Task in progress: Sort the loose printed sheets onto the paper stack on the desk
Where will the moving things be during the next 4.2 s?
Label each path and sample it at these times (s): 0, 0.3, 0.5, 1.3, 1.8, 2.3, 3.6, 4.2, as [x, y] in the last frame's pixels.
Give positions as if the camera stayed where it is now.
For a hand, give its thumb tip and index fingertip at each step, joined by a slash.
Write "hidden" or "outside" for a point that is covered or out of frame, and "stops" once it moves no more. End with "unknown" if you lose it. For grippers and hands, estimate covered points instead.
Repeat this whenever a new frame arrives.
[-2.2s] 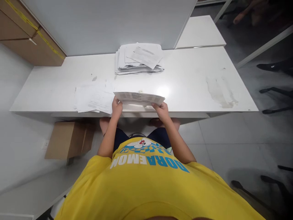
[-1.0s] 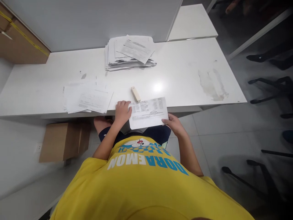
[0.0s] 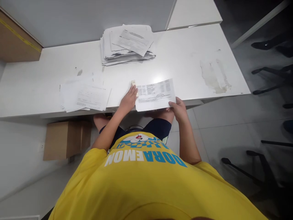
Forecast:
printed sheets with dense tables: [155, 95] [161, 91] [176, 57] [131, 44] [130, 39] [129, 40] [126, 36] [126, 36]
small printed form sheets: [93, 97] [93, 97] [93, 97] [93, 97] [93, 97] [93, 97] [102, 98] [122, 107]
small cream stapler: [134, 86] [132, 85] [131, 85] [129, 88] [129, 88] [128, 86] [128, 89] [128, 89]
left hand: [137, 97]/[139, 88] [136, 97]/[138, 88] [135, 97]/[137, 88] [138, 101]/[137, 91] [137, 101]/[136, 92] [137, 101]/[136, 92] [105, 113]/[107, 107] [100, 113]/[100, 106]
right hand: [168, 102]/[168, 100] [177, 99]/[178, 96] [184, 79]/[186, 77] [135, 61]/[144, 53] [141, 56]/[143, 48] [144, 50]/[143, 44] [132, 120]/[130, 120] [131, 112]/[131, 110]

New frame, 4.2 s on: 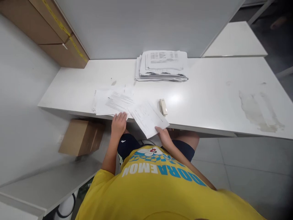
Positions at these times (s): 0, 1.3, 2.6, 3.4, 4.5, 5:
small printed form sheets: [148, 119] [163, 110] [183, 122] [182, 116] [160, 59] [166, 58]
small cream stapler: [163, 107] [163, 107] hidden [167, 100] hidden hidden
left hand: [125, 120]/[126, 113] [143, 113]/[139, 105] [165, 111]/[167, 100] [165, 112]/[169, 107] [163, 115]/[167, 105] [164, 114]/[167, 102]
right hand: [155, 126]/[154, 123] [175, 119]/[173, 116] [203, 127]/[201, 120] [200, 123]/[198, 117] [172, 64]/[175, 60] [171, 63]/[180, 56]

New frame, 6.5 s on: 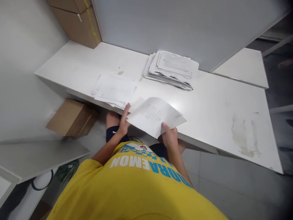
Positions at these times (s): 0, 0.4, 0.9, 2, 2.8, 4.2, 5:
white sheets with a central text block: [155, 116] [167, 117] [172, 124] [165, 124] [163, 123] [169, 128] [176, 121]
left hand: [131, 119]/[133, 107] [145, 108]/[145, 110] [157, 118]/[156, 116] [148, 122]/[148, 118] [143, 116]/[143, 113] [155, 112]/[152, 113] [164, 115]/[170, 109]
right hand: [163, 123]/[163, 120] [179, 125]/[176, 125] [184, 129]/[185, 127] [186, 128]/[184, 128] [176, 134]/[177, 130] [184, 135]/[187, 130] [189, 128]/[191, 124]

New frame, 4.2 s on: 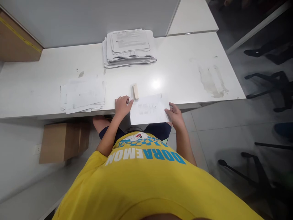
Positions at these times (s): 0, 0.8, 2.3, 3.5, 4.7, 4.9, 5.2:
white sheets with a central text block: [149, 109] [152, 101] [126, 44] [131, 43] stops
faintly printed white sheets: [85, 94] [85, 94] [85, 94] [87, 99] [123, 118] [124, 116] [132, 112]
left hand: [131, 100]/[130, 103] [140, 99]/[143, 92] [138, 103]/[138, 91] [94, 115]/[97, 107] [121, 128]/[124, 124] [107, 124]/[103, 119] [106, 123]/[111, 117]
right hand: [165, 109]/[166, 103] [166, 100]/[167, 96] [142, 40]/[144, 35] [161, 87]/[160, 82] [134, 117]/[134, 115] [137, 117]/[137, 114] [145, 112]/[146, 111]

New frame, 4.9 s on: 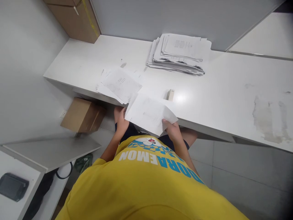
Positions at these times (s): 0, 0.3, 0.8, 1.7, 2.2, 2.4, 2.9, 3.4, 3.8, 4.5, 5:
faintly printed white sheets: [151, 113] [162, 112] [197, 104] [173, 119] [175, 116] [175, 115] [177, 115] [182, 114] [181, 113] [187, 114] [203, 111]
left hand: [130, 114]/[128, 108] [132, 112]/[137, 109] [162, 104]/[166, 99] [151, 118]/[148, 123] [153, 117]/[148, 125] [152, 115]/[149, 123] [149, 113]/[147, 117] [181, 94]/[181, 89] [178, 94]/[179, 93] [176, 91]/[177, 86] [173, 95]/[174, 92]
right hand: [163, 119]/[162, 116] [173, 118]/[173, 117] [199, 112]/[202, 110] [185, 128]/[184, 125] [187, 124]/[183, 122] [186, 125]/[186, 120] [188, 123]/[187, 119] [188, 122]/[186, 118] [186, 120]/[184, 116] [191, 122]/[190, 118] [206, 121]/[204, 119]

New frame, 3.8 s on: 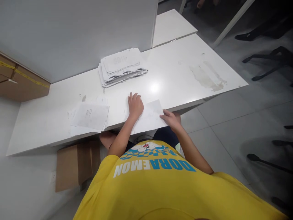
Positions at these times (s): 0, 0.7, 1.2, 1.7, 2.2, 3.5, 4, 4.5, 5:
faintly printed white sheets: [147, 117] [151, 117] [158, 109] [151, 71] [123, 66] stops
small white sheet with a diagram: [91, 116] [91, 116] [91, 116] [91, 116] [91, 116] [109, 123] [126, 121] [130, 121] [131, 122]
white printed sheet: hidden hidden hidden hidden hidden [87, 121] [87, 121] [99, 119] [102, 119]
left hand: [141, 99]/[142, 97] [137, 99]/[136, 95] [138, 102]/[138, 99] [137, 101]/[138, 98] [141, 103]/[141, 100] [113, 138]/[116, 128] [117, 133]/[115, 125] [104, 133]/[106, 130] [101, 133]/[105, 132]
right hand: [160, 115]/[157, 113] [164, 114]/[162, 111] [173, 108]/[171, 106] [165, 72]/[164, 70] [141, 66]/[147, 61] [139, 136]/[137, 135] [137, 126]/[138, 123] [142, 126]/[142, 123] [142, 126]/[142, 124]

